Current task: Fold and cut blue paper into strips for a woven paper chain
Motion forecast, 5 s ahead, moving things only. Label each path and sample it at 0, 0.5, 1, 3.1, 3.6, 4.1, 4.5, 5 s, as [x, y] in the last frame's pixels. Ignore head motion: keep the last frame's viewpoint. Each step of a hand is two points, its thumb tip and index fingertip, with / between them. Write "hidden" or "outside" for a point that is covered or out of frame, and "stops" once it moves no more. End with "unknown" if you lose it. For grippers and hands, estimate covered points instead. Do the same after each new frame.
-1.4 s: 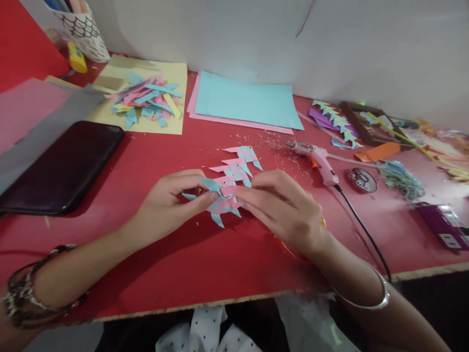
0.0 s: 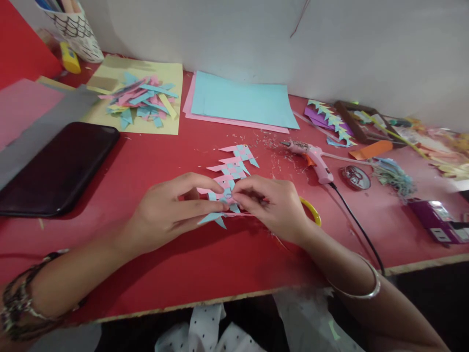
pink and blue woven paper chain: [230, 182] [229, 181] [228, 182] [139, 148] [170, 161] [188, 168] [196, 171] [141, 139]
small blue paper tassel on a string: hidden hidden hidden [268, 189] [282, 184] [278, 182] [274, 182] [273, 181]
left hand: [210, 209]/[229, 212] [209, 211]/[232, 211] [205, 210]/[224, 208] [116, 101]/[113, 115] unknown
right hand: [234, 196]/[235, 202] [231, 198]/[232, 204] [231, 200]/[230, 205] [282, 153]/[281, 154] [291, 151]/[288, 153] [281, 154]/[279, 155] [279, 153]/[276, 156] [273, 149]/[268, 152]

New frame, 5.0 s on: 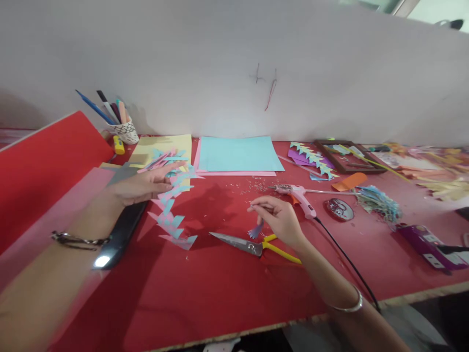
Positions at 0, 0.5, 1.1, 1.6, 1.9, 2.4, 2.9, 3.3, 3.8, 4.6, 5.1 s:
pink and blue woven paper chain: [169, 205] [135, 211] [178, 251] [178, 247] [176, 247] [170, 247] [170, 247] [170, 247] [170, 247] [170, 247] [177, 248]
small blue paper tassel on a string: [256, 230] [252, 228] [236, 242] [227, 232] [225, 225] [232, 223] hidden hidden hidden [234, 226] [244, 214]
left hand: [178, 186]/[186, 166] [168, 197]/[187, 169] [195, 208]/[197, 194] [199, 200]/[198, 172] [205, 199]/[207, 182] [203, 199]/[205, 200] [201, 189]/[198, 197] [197, 192]/[197, 201] [197, 190]/[197, 202] [200, 190]/[200, 199] [217, 207]/[209, 195]
right hand: [253, 207]/[251, 208] [254, 206]/[253, 206] [225, 214]/[223, 217] [220, 207]/[218, 209] [217, 202]/[216, 205] [206, 198]/[206, 205] [206, 194]/[201, 196] [206, 193]/[203, 199] [204, 198]/[199, 205] [209, 191]/[208, 195] [223, 184]/[223, 187]

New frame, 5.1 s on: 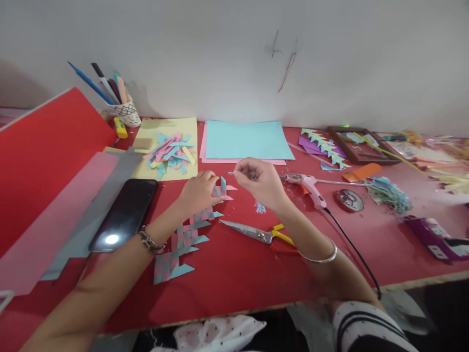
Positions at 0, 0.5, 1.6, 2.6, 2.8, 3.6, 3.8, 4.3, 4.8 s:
small blue paper tassel on a string: [260, 206] [253, 209] hidden [243, 198] stops
scissors with yellow and red handles: [269, 237] [269, 237] [269, 237] [264, 238] [266, 231] [263, 206] stops
left hand: [227, 196]/[218, 184] [228, 197]/[219, 190] [226, 197]/[219, 190] [224, 198]/[219, 191] [224, 201]/[218, 194] stops
right hand: [238, 175]/[238, 177] [235, 189]/[233, 191] [229, 190]/[230, 193] [253, 239]/[249, 238] [258, 233]/[251, 228] [256, 208]/[246, 200] [254, 208]/[245, 199] stops

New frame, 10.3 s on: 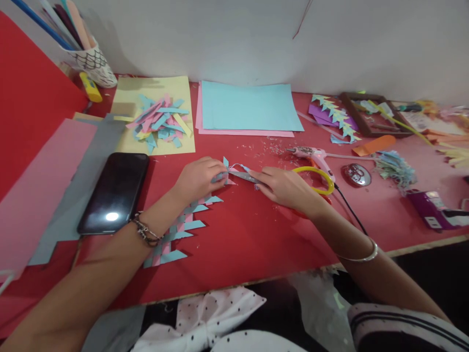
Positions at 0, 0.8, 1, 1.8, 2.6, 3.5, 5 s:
scissors with yellow and red handles: [268, 182] [267, 181] [268, 182] [267, 191] [268, 189] stops

